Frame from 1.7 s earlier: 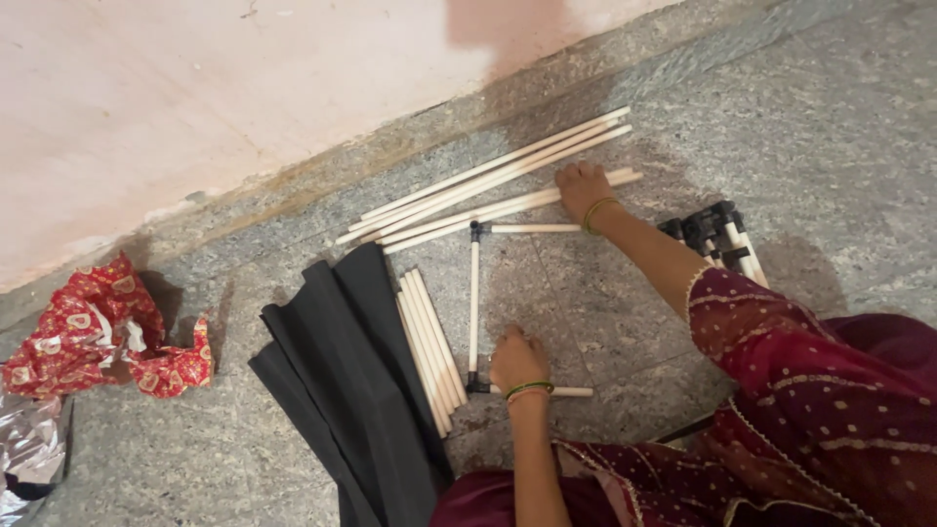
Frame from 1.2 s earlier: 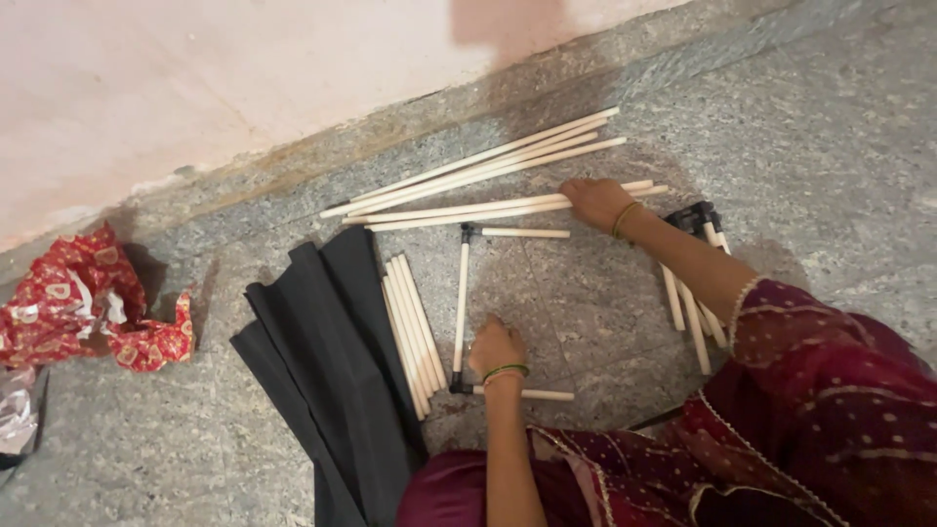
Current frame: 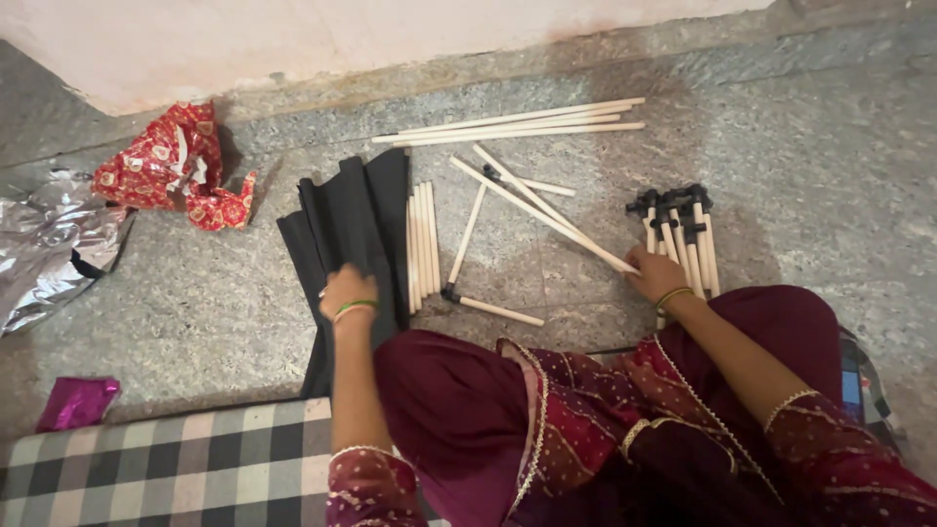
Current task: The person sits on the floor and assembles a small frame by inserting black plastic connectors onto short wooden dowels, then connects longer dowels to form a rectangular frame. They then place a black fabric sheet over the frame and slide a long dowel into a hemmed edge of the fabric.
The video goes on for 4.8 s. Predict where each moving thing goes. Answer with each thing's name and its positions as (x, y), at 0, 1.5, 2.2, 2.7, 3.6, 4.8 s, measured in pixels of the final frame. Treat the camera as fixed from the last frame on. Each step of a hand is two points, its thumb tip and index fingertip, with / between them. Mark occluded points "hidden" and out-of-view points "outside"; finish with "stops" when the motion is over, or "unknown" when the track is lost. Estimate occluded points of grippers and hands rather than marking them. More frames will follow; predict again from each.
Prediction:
long wooden dowel: (548, 218) (573, 141) (552, 148) (574, 145) (575, 147) (592, 128)
long wooden dowel: (548, 209) (577, 242) stops
black fabric sheet: (359, 242) (459, 230) (430, 223) (385, 151) (432, 227) (515, 230)
left hand: (372, 278)/(353, 277) (490, 264)/(483, 255) (458, 269)/(432, 263) (355, 184)/(308, 162) (475, 249)/(465, 235) (473, 254)/(438, 259)
right hand: (625, 272)/(630, 262) (649, 253)/(655, 246) (644, 256)/(649, 249) (649, 257)/(655, 250) (652, 256)/(658, 249) (656, 250)/(663, 244)

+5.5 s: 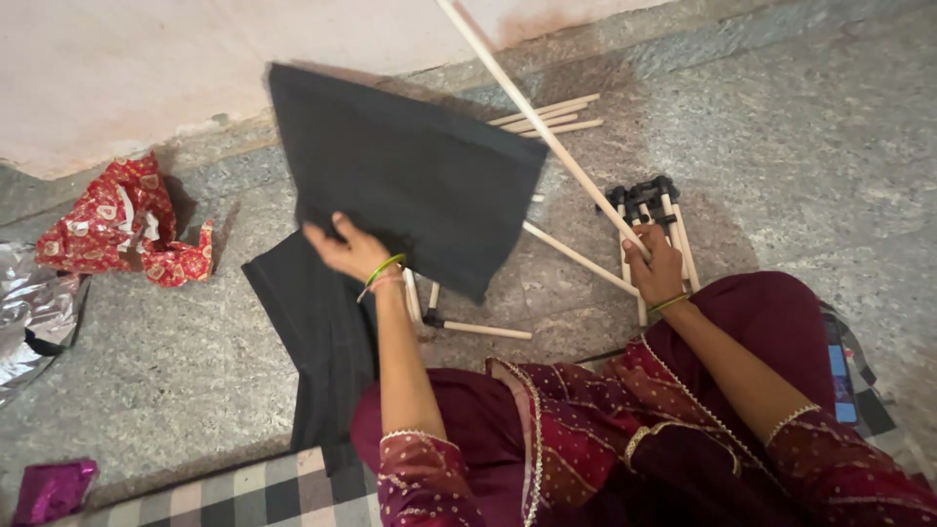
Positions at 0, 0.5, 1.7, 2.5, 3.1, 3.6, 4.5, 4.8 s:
long wooden dowel: (543, 130) (526, 169) (595, 205) (587, 245) (606, 251) (613, 252) (618, 260) (623, 260)
black fabric sheet: (403, 176) (378, 239) (332, 243) (344, 242) (349, 245) (350, 241) (359, 242) (362, 238)
left hand: (338, 217)/(309, 222) (362, 288)/(348, 310) (359, 257)/(340, 261) (363, 262)/(347, 261) (397, 261)/(356, 285) (430, 258)/(365, 253) (461, 259)/(464, 252) (475, 266)/(478, 258)
right hand: (628, 240)/(633, 233) (617, 252)/(626, 241) (637, 235)/(653, 225) (627, 251)/(645, 241) (622, 258)/(637, 248) (623, 260)/(638, 250) (623, 268)/(633, 256) (620, 269)/(628, 257)

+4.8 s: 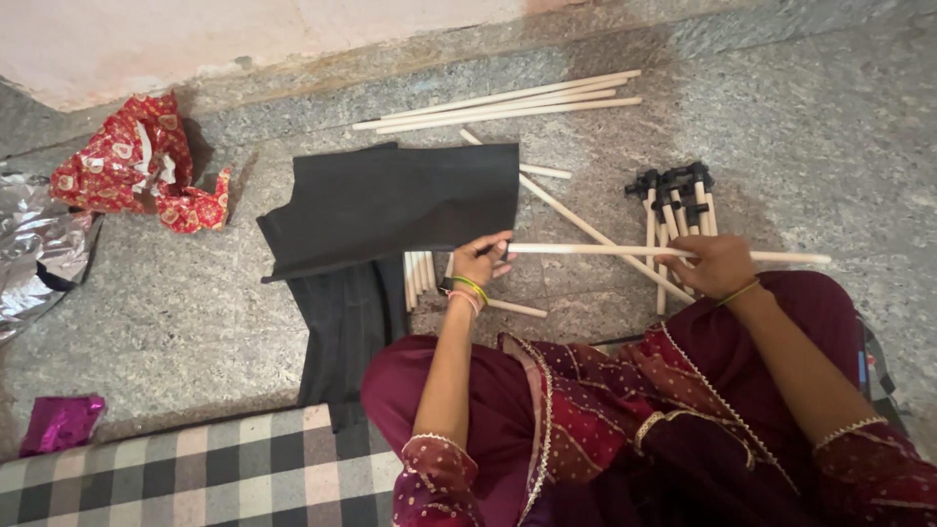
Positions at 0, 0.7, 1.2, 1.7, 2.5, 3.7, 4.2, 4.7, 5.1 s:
long wooden dowel: (662, 250) (643, 203) (660, 216) (636, 220) (587, 238) (597, 261) (598, 265) (603, 260) (604, 272)
black fabric sheet: (392, 202) (386, 214) (391, 214) (392, 216) (409, 227) (434, 225) (449, 216) (456, 215) (462, 216)
left hand: (505, 243)/(509, 234) (485, 230)/(483, 219) (502, 234)/(501, 222) (507, 237)/(506, 224) (555, 251)/(555, 235) (584, 271)/(585, 254) (587, 272)/(586, 255) (587, 266)/(579, 247) (557, 264)/(539, 253)
right hand: (658, 259)/(667, 248) (775, 204)/(780, 196) (811, 201)/(818, 183) (776, 201)/(786, 179) (675, 234)/(679, 206) (610, 283)/(608, 243) (610, 277)/(602, 254) (624, 260)/(612, 256) (626, 270)/(612, 268)

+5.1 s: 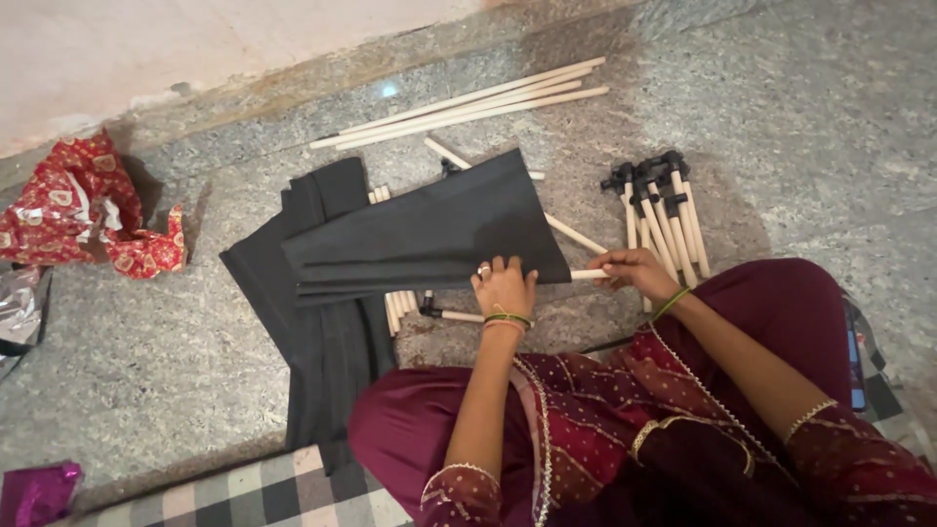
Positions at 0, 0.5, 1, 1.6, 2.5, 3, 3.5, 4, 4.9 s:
long wooden dowel: (584, 274) (584, 323) (590, 323) (593, 304) (487, 357) stops
long wooden dowel: (565, 230) (562, 219) (566, 218) (527, 182) (544, 168) (532, 175) (522, 186) (525, 178) (590, 242)
black fabric sheet: (432, 234) (435, 245) (439, 247) (434, 253) (418, 225) (413, 231) (404, 226) (336, 255) (353, 225)
left hand: (535, 272)/(516, 263) (546, 294)/(524, 284) (528, 298)/(493, 284) (501, 276)/(497, 276) (435, 279)/(420, 258) (528, 303)/(538, 271) (502, 255)/(497, 253) (326, 306)/(316, 310) (413, 234)/(407, 230)
right hand: (605, 268)/(592, 267) (621, 267)/(609, 249) (621, 261)/(620, 249) (622, 256)/(620, 251) (627, 253)/(626, 249) (625, 257)/(625, 251) (626, 261)/(624, 255) (624, 258)/(623, 253) (668, 242)/(689, 229)

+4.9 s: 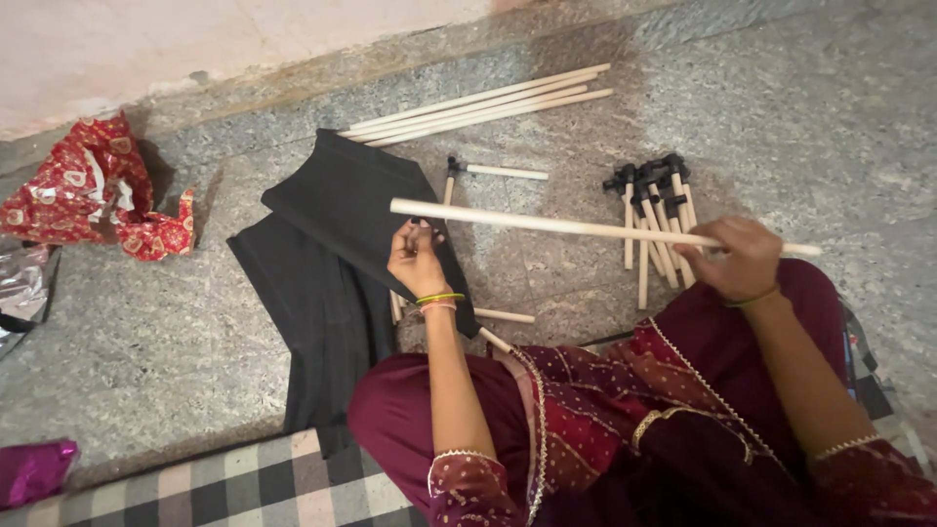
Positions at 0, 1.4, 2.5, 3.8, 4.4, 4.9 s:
long wooden dowel: (603, 230) (661, 231) (642, 242) (691, 229) stops
black fabric sheet: (366, 212) (396, 220) (367, 233) (363, 226) stops
left hand: (423, 225)/(418, 221) (425, 255)/(377, 247) (391, 282)/(358, 288) (464, 244)/(459, 245) (473, 244)/(464, 244) (474, 245)/(465, 245)
right hand: (673, 244)/(694, 233) (721, 252)/(742, 246) (688, 255)/(709, 245) (780, 251)/(768, 250) stops

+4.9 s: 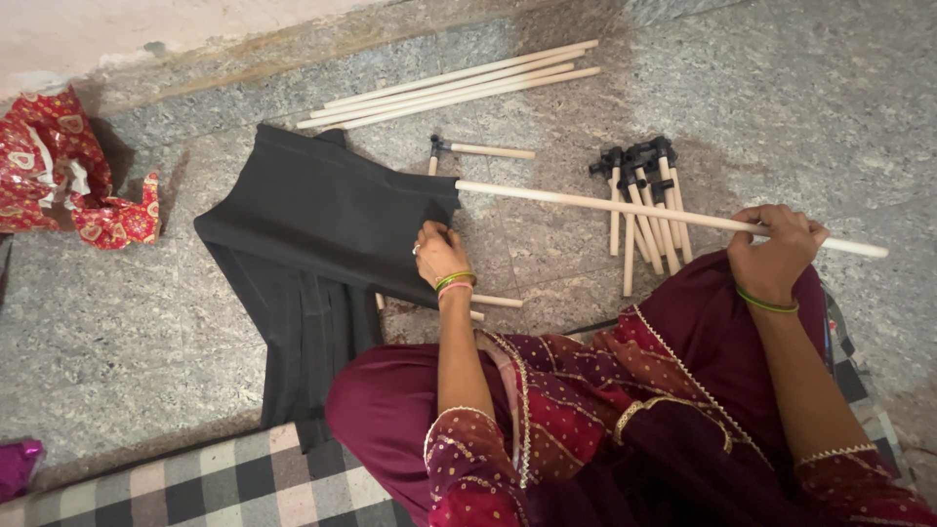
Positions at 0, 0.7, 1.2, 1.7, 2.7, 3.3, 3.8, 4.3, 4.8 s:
long wooden dowel: (669, 214) (663, 214) (687, 222) (698, 226) (696, 229) (695, 228) (682, 227) stops
left hand: (451, 232)/(442, 232) (460, 238)/(455, 235) (464, 245)/(460, 240) (484, 240)/(469, 231) (487, 236)/(472, 229) (474, 228)/(464, 226) (479, 225)/(474, 223) (469, 224)/(461, 224) (471, 226)/(461, 218)
right hand: (750, 232)/(739, 233) (738, 231)/(725, 226) (756, 233)/(734, 227) (764, 239)/(745, 231) (753, 236)/(741, 236) (763, 240)/(749, 239) (759, 241)/(744, 239) (772, 245)/(756, 246) (763, 246)/(748, 247)

